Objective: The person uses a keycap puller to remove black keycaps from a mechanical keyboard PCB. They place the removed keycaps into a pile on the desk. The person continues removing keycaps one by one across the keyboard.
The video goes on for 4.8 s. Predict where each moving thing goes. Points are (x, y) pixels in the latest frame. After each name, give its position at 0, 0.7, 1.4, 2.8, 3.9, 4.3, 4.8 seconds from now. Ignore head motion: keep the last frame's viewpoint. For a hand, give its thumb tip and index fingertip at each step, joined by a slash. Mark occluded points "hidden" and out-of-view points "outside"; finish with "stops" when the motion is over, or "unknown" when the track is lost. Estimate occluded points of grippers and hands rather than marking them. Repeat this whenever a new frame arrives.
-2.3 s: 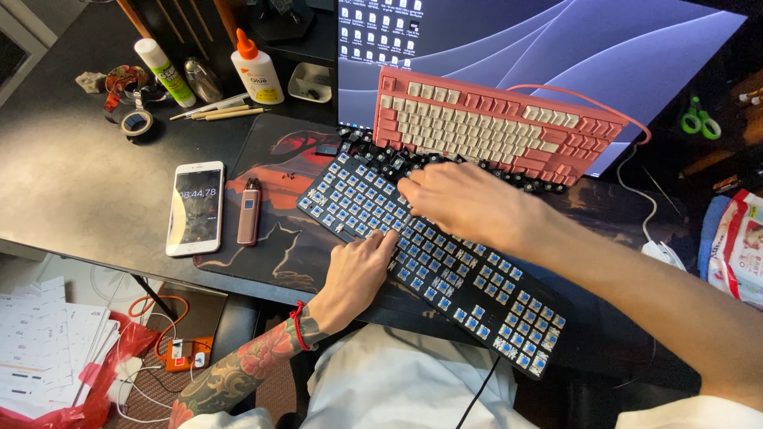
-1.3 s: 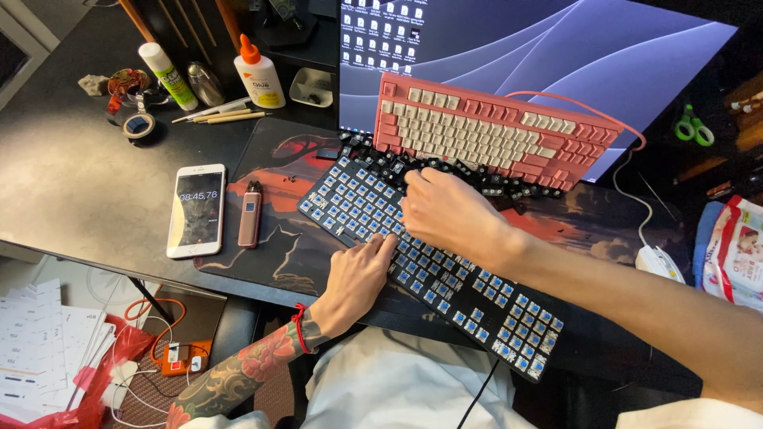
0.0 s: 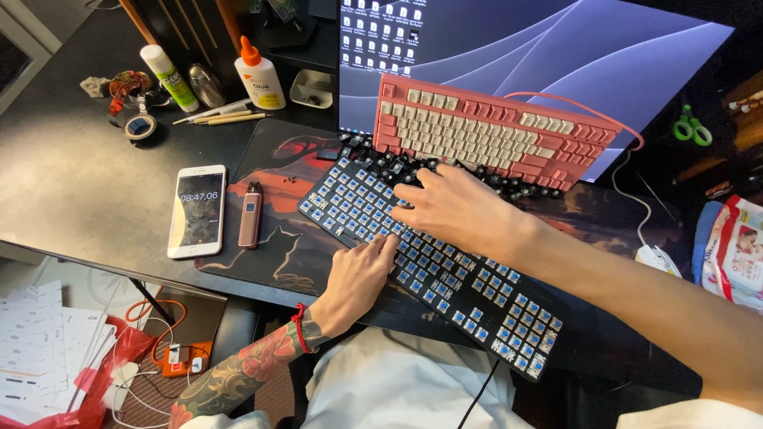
black-handled screwdriver: (405, 205) (410, 194) (415, 183) (423, 184) (431, 181) (423, 180) (433, 179)
right hand: (442, 217)/(412, 211) (419, 216)/(435, 201) (439, 213)/(422, 202) (435, 212)/(429, 204) (440, 206)/(436, 200) (435, 200)/(426, 195) (434, 204)/(429, 202)

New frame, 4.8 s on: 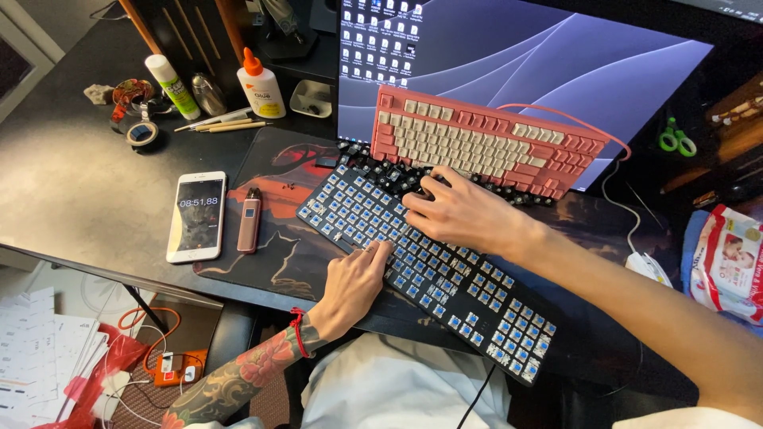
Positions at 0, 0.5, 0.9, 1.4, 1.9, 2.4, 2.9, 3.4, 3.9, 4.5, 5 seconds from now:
black keyboard with exposed blue switches: (428, 266) (428, 266) (428, 266) (428, 266) (428, 266) (428, 266) (435, 269) (434, 263) (443, 258) (448, 241) (448, 241)
black-handled screwdriver: (429, 188) (423, 186) (422, 192) (429, 202) (485, 245) (520, 254) (524, 279) (517, 271) (504, 264) (526, 261) (490, 249)
thin metal tweezers: hidden hidden hidden hidden (275, 185) (270, 187) (359, 236) (363, 231) (426, 255) (431, 283) (420, 289)
left hand: (369, 272)/(383, 250) (371, 270)/(385, 251) (371, 271)/(386, 250) (360, 249)/(370, 236) (271, 189)/(270, 190) (273, 187)/(261, 192) (368, 277)/(356, 232) (368, 266)/(357, 227) (426, 266)/(418, 258) (429, 295)/(430, 282) (424, 285)/(421, 283)
right hand: (431, 212)/(425, 211) (443, 218)/(429, 202) (442, 211)/(425, 215) (453, 198)/(435, 199) (504, 253)/(490, 234) (528, 269)/(522, 245) (518, 353)/(516, 277) (514, 342)/(513, 273) (510, 306)/(494, 259) (525, 272)/(521, 259) (485, 255)/(479, 248)

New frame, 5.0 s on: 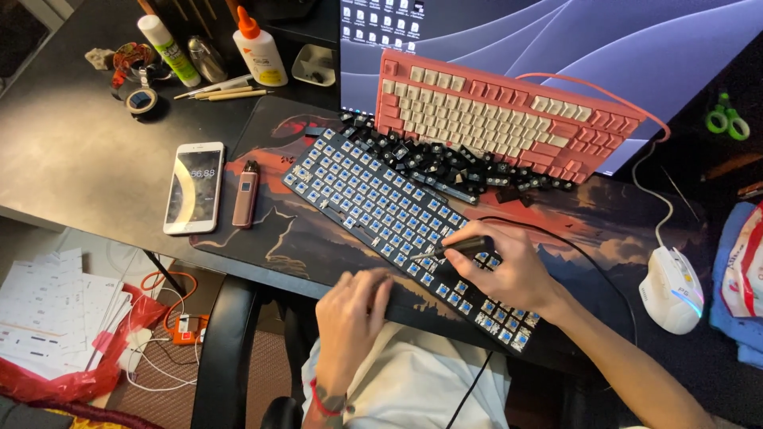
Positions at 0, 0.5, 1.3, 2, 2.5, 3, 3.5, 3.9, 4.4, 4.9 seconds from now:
black-handled screwdriver: (455, 249) (469, 231) (465, 240) (457, 246) (443, 243) (441, 244) (432, 242) (425, 237) stops
thin metal tweezers: (380, 287) (370, 292) (382, 266) (387, 269) stops
left hand: (388, 281)/(386, 279) (377, 296)/(371, 279) (383, 268)/(382, 261) (384, 278)/(380, 277) (389, 277)/(383, 274) (388, 276)/(386, 276) stops
right hand: (449, 255)/(445, 247) (466, 231)/(461, 227) (464, 239)/(455, 236) (449, 252)/(447, 244) (432, 252)/(432, 243) (426, 253)/(428, 246) (416, 252)/(423, 245) (399, 248)/(431, 235) (399, 258)/(415, 245) (395, 247)/(409, 254)

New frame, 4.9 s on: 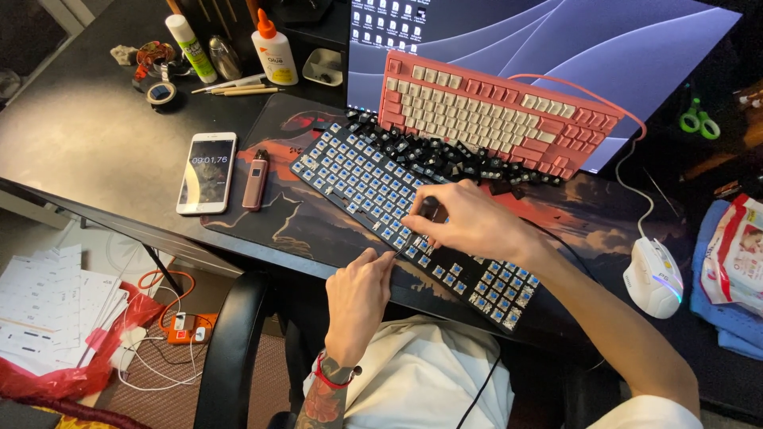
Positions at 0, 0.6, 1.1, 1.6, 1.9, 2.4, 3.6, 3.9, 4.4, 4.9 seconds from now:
black-handled screwdriver: (424, 213) (410, 237) (412, 227) (409, 226) (407, 225) (404, 225) hidden hidden hidden hidden
right hand: (402, 222)/(414, 230) (445, 220)/(418, 219) (442, 229)/(427, 221) (414, 241)/(403, 241) (415, 239)/(401, 234) (421, 241)/(407, 239) (428, 227)/(432, 231) (424, 234)/(416, 234) (439, 231)/(423, 231) (434, 228)/(429, 230)

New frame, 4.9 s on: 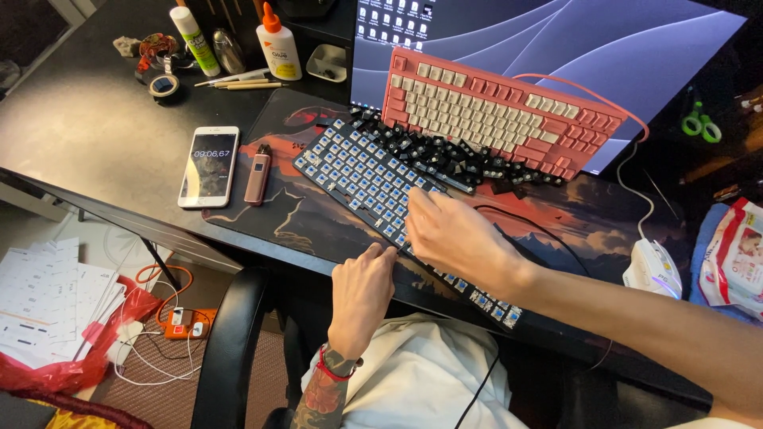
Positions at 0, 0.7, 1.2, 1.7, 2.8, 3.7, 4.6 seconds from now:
left hand: (384, 266)/(392, 264) (386, 263)/(392, 264) (387, 262)/(392, 264) (391, 258)/(390, 266) stops
right hand: (438, 222)/(433, 224) (437, 230)/(425, 229) (425, 228)/(418, 226) (431, 229)/(426, 228) (425, 220)/(437, 217) (434, 222)/(435, 223) (475, 212)/(449, 210)

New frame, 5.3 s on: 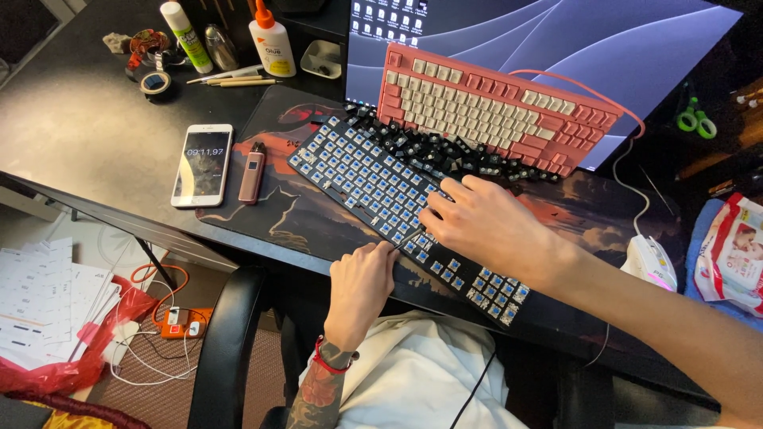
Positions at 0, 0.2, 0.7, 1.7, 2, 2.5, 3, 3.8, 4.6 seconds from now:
black-handled screwdriver: (420, 230) (419, 231) (417, 232) (413, 237) (406, 214) (408, 226) (412, 222) (417, 218) (416, 214)
right hand: (464, 222)/(439, 218) (464, 224)/(441, 220) (463, 222)/(442, 222) (451, 225)/(442, 226) (427, 225)/(412, 229) (406, 226)/(390, 209) (413, 227)/(407, 214) (407, 229)/(410, 199) (415, 219)/(405, 199)

